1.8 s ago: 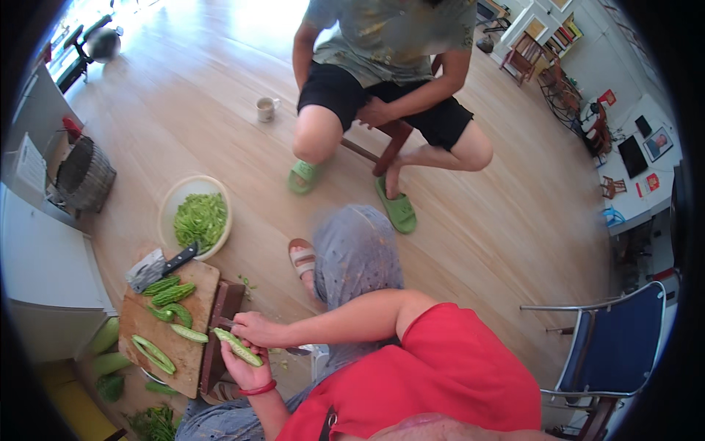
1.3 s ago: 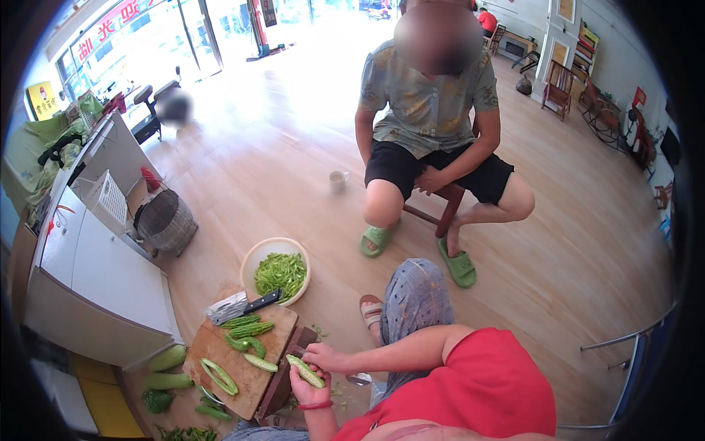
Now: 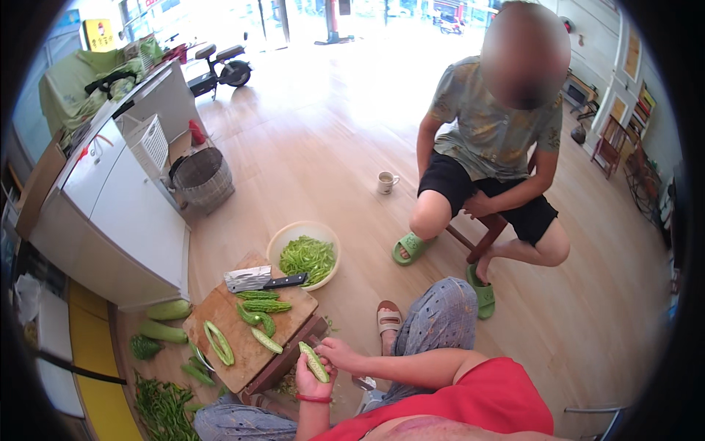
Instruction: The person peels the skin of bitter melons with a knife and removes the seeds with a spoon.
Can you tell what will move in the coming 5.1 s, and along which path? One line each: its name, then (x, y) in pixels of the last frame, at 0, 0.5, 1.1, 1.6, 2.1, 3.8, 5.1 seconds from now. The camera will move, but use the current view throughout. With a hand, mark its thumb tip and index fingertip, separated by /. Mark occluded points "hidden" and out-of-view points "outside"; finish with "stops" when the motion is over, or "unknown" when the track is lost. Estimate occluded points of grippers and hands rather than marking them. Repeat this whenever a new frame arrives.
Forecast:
bitter melon half: (315, 363) (315, 365) (314, 362) (311, 358) (323, 357) (253, 302) (302, 350)
metal spoon: (356, 377) (357, 380) (356, 378) (353, 372) (341, 369) (260, 299) (316, 374)
left hand: (303, 355)/(316, 352) (303, 357)/(314, 354) (302, 353)/(315, 351) (299, 349)/(314, 346) (330, 349)/(328, 343) (245, 279)/(253, 285) (302, 337)/(306, 344)
right hand: (317, 349)/(319, 354) (319, 352)/(320, 359) (319, 349)/(318, 356) (322, 342)/(319, 347) (319, 341)/(318, 339) (439, 129)/(421, 137) (359, 344)/(361, 333)

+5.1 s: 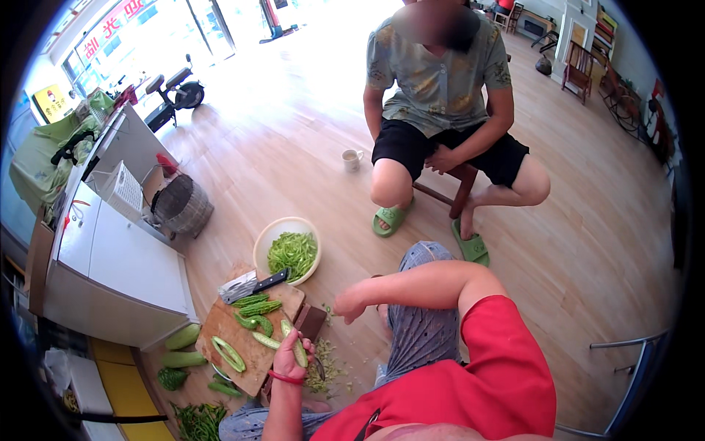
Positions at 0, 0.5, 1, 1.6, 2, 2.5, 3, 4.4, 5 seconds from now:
bitter melon half: (295, 343) (279, 353) (245, 382) (288, 363) (302, 357) (297, 353) (306, 337) (302, 355) (311, 358)
metal spoon: (314, 363) (297, 373) (264, 393) (306, 380) (315, 369) (311, 367) (323, 351) (318, 365) (326, 365)
left hand: (292, 331)/(298, 336) (275, 337)/(281, 343) (235, 369)/(242, 373) (285, 351)/(292, 357) (299, 345)/(305, 350) (297, 341)/(302, 345) (306, 326)/(310, 330) (303, 343)/(304, 347) (309, 347)/(311, 348)
right hand: (349, 325)/(350, 314) (311, 293)/(298, 283) (299, 359)/(305, 360) (345, 358)/(345, 352) (344, 360)/(343, 353) (325, 337)/(320, 332) (304, 259)/(307, 266) (352, 190)/(343, 188) (309, 343)/(316, 333)

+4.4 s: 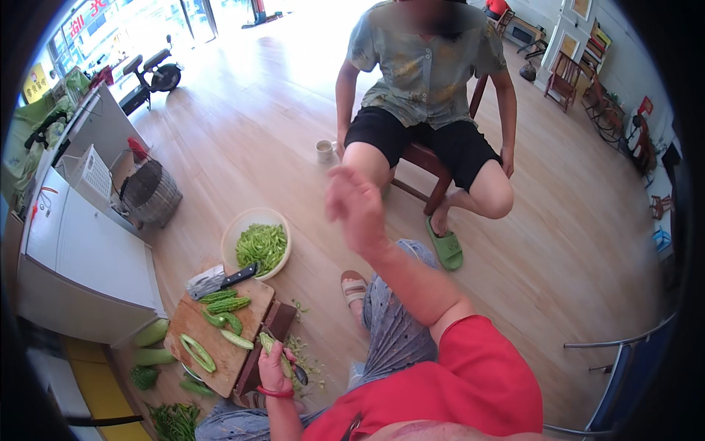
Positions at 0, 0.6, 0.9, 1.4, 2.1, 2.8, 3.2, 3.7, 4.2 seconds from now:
metal spoon: (293, 366) (301, 367) (304, 368) (302, 364) (302, 370) (306, 365) (309, 368) (295, 357) (276, 324)
left hand: (277, 342)/(278, 346) (284, 347)/(286, 348) (283, 346)/(286, 348) (283, 343)/(286, 344) (280, 345)/(283, 347) (289, 344)/(294, 346) (290, 344)/(294, 345) (276, 349)/(280, 345) (253, 350)/(261, 337)
right hand: (335, 183)/(325, 180) (284, 345)/(291, 333) (282, 349)/(294, 343) (281, 342)/(289, 340) (276, 342)/(286, 339) (283, 340)/(294, 341) (284, 340)/(295, 340) (275, 331)/(281, 335) (277, 329)/(276, 325)

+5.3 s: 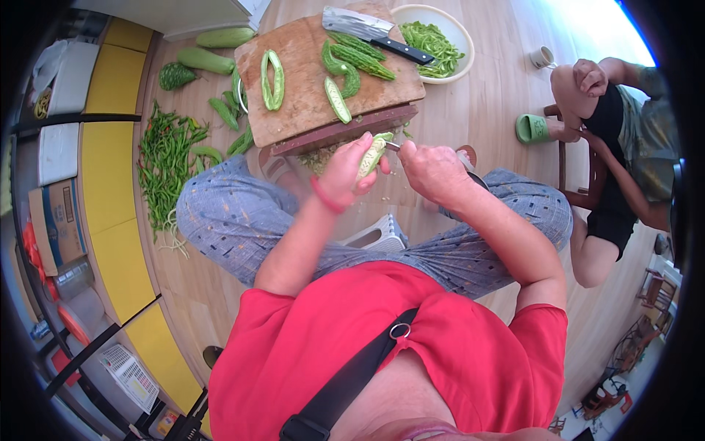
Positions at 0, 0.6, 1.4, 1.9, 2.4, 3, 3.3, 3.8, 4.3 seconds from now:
bitter melon half: (372, 155) (386, 152) (369, 140) (376, 153) (371, 144) (369, 137) (372, 153) (373, 150) (366, 139)
metal spoon: (424, 158) (445, 166) (421, 154) (435, 177) (431, 171) (422, 162) hidden hidden hidden
left hand: (367, 135)/(385, 147) (376, 138)/(391, 157) (360, 123)/(376, 130) (372, 143)/(379, 157) (363, 137)/(370, 152) (362, 128)/(371, 139) (368, 141)/(373, 155) (368, 139)/(372, 155) (361, 126)/(364, 135)
right hand: (411, 158)/(417, 157) (392, 162)/(408, 162) (374, 163)/(393, 145) (371, 181)/(393, 173) (367, 172)/(385, 171) (366, 162)/(387, 156) (365, 176)/(383, 179) (369, 172)/(381, 179) (365, 165)/(380, 170)

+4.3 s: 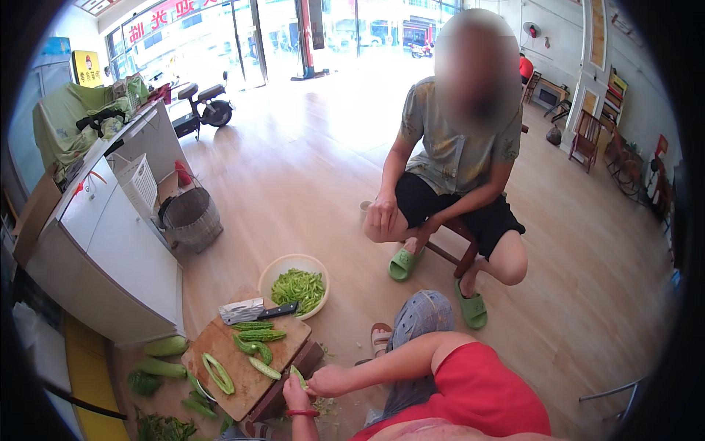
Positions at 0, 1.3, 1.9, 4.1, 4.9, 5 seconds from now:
bitter melon half: (300, 378) (294, 377) (297, 378) (284, 383) (275, 383) (273, 382)
left hand: (290, 373)/(298, 377) (297, 374)/(305, 367) (299, 375)/(309, 370) (284, 378)/(294, 370) (271, 379)/(282, 372) (269, 379)/(278, 373)

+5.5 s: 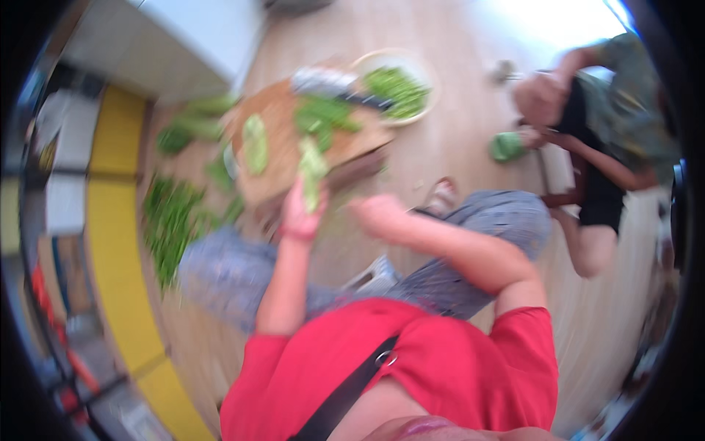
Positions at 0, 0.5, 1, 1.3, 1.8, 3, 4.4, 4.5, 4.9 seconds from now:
bitter melon half: (312, 182) (320, 189) (326, 186) (311, 176) (251, 132) (276, 129) stops
bitter melon half: (310, 152) (310, 152) (310, 152) (310, 152) (310, 152) (343, 205) stops
metal spoon: (399, 212) (401, 205) (404, 205) (398, 208) (402, 211) (387, 184) (378, 218) (381, 207) (380, 204)
left hand: (300, 173)/(312, 174) (311, 174)/(322, 176) (322, 183)/(325, 180) (302, 180)/(307, 181) (261, 133)/(253, 135) (336, 179)/(352, 174) stops
right hand: (363, 217)/(361, 212) (345, 225)/(362, 218) (359, 218)/(365, 215) (360, 227)/(364, 220) (367, 224)/(375, 218) (364, 184)/(372, 181) (362, 217)/(365, 213) (364, 204)/(367, 202) (362, 203)/(367, 201)

